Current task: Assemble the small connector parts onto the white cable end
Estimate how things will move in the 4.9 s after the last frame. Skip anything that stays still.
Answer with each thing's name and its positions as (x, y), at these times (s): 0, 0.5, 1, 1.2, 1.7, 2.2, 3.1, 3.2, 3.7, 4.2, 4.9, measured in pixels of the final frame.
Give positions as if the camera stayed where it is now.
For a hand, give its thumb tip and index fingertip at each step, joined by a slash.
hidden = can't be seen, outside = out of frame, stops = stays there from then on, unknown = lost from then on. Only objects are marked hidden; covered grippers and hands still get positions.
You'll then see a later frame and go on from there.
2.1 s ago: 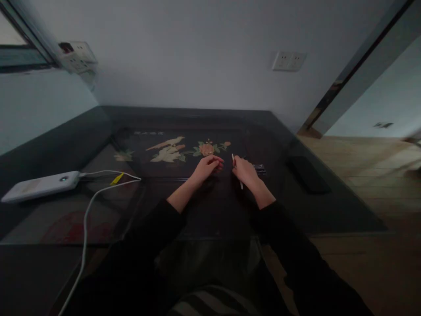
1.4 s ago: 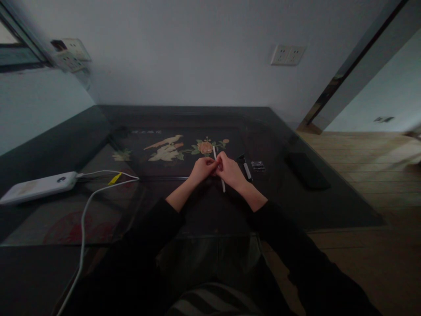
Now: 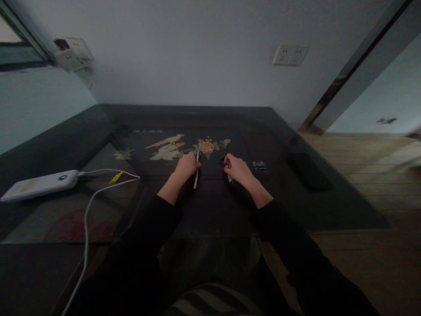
black and silver razor handle: (228, 172) (213, 172) stops
small clear plastic razor cover: (259, 166) (259, 166) (259, 166) (259, 166) (256, 165) (253, 164) (229, 165) stops
small razor blade cartridge: (223, 160) (210, 158) stops
left hand: (197, 164)/(195, 161) (198, 164)/(195, 157) (199, 165)/(197, 159) (199, 166)/(197, 160) (199, 165)/(198, 161) (200, 164)/(199, 160) (200, 164)/(201, 163) (199, 165)/(201, 163) (200, 164)/(201, 163) (187, 150)/(185, 153) (189, 153)/(184, 156)
right hand: (227, 168)/(224, 164) (212, 169)/(211, 167) (211, 168)/(210, 164) (211, 168)/(209, 163) (236, 154)/(235, 150) (251, 171)/(251, 163) (227, 173)/(225, 162) (227, 173)/(226, 163) (227, 172)/(226, 163) (246, 152)/(254, 156) (247, 153)/(251, 156)

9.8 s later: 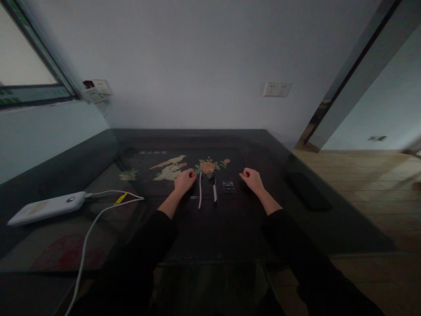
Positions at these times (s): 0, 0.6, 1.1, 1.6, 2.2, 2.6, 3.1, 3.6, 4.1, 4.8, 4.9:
left hand: (195, 176)/(192, 179) (195, 176)/(192, 179) (195, 176)/(192, 179) (195, 176)/(192, 179) (195, 176)/(192, 179) (195, 176)/(192, 179) (195, 176)/(192, 179) (195, 176)/(191, 179) (194, 176)/(192, 177) (208, 182)/(208, 180) (210, 184)/(211, 183)

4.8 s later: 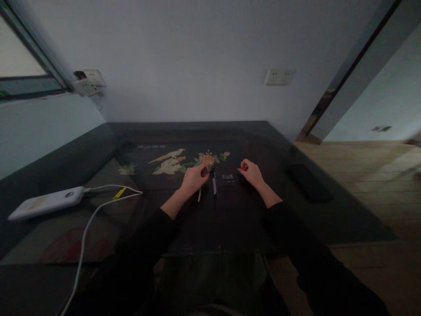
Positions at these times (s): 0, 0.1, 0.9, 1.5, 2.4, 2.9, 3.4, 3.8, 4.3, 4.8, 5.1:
black and silver razor handle: (214, 184) (214, 184) (216, 183) (223, 178) (213, 169) (214, 168) (215, 169) (215, 169) (215, 169) (215, 168) (212, 167)
small razor blade cartridge: (212, 171) (212, 171) (212, 171) (224, 161) (219, 157) (223, 161) stops
left hand: (207, 175)/(208, 174) (210, 177)/(211, 177) (220, 180)/(212, 185) (226, 173)/(222, 176) (218, 170)/(216, 161) (215, 173)/(219, 160) (216, 174)/(221, 161) (216, 174)/(222, 161) (215, 173)/(222, 161) (214, 173)/(222, 161) (214, 171)/(219, 159)
right hand: (240, 170)/(242, 169) (240, 170)/(240, 169) (239, 170)/(238, 170) (239, 170)/(237, 170) (238, 169)/(237, 170) (233, 157)/(226, 163) (226, 166)/(225, 165) stops

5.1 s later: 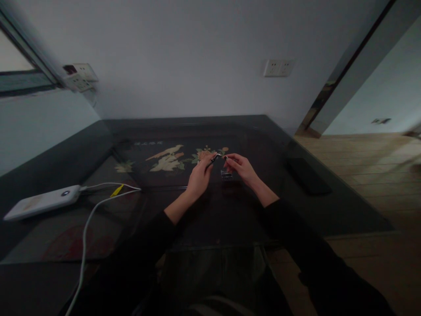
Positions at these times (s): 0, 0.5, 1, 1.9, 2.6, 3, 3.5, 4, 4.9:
black and silver razor handle: (210, 162) (211, 160) (209, 171) (212, 180) stops
small razor blade cartridge: (225, 156) (226, 157) (225, 157) (226, 159) (219, 161) (219, 166) (218, 166) (218, 165) (217, 169)
left hand: (212, 166)/(218, 154) (211, 163)/(212, 163) (210, 170)/(213, 165) (215, 175)/(214, 174) (215, 170)/(217, 162) (218, 172)/(220, 167) stops
right hand: (226, 159)/(224, 159) (227, 158)/(225, 158) (226, 159)/(225, 159) (224, 161)/(224, 160) (221, 168)/(219, 163) (218, 171)/(217, 168) (220, 164)/(220, 170) (221, 165)/(224, 168) (219, 168)/(217, 169)

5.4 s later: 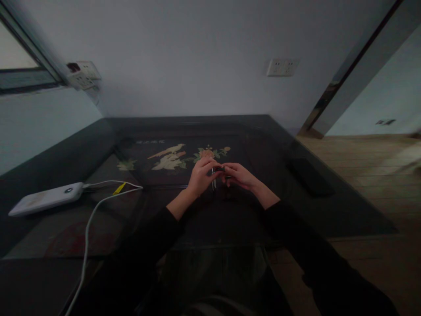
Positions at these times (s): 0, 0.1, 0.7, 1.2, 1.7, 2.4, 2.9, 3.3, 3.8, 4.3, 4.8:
white toothbrush-like stick: (200, 165) (200, 165) (200, 165) (202, 178) (202, 158) (220, 164) (220, 166) (220, 166) (221, 167) (222, 168) (219, 166)
small razor blade cartridge: (220, 169) (220, 169) (222, 163) (228, 159) (232, 156) stops
left hand: (221, 171)/(222, 167) (221, 171)/(222, 167) (204, 164)/(205, 165) (204, 179)/(200, 181) (202, 165)/(204, 165) (221, 174)/(220, 178) (221, 174)/(221, 179) (221, 174)/(220, 179) (222, 176)/(220, 180) (223, 177)/(221, 181) (220, 174)/(217, 180)
right hand: (223, 169)/(218, 172) (224, 169)/(218, 171) (225, 163)/(220, 164) (230, 158)/(224, 161) (234, 155)/(228, 158) (236, 153)/(232, 156) (236, 153)/(231, 157) (236, 154)/(230, 156) (235, 155)/(229, 157) (234, 155)/(228, 156) (235, 156)/(231, 159)

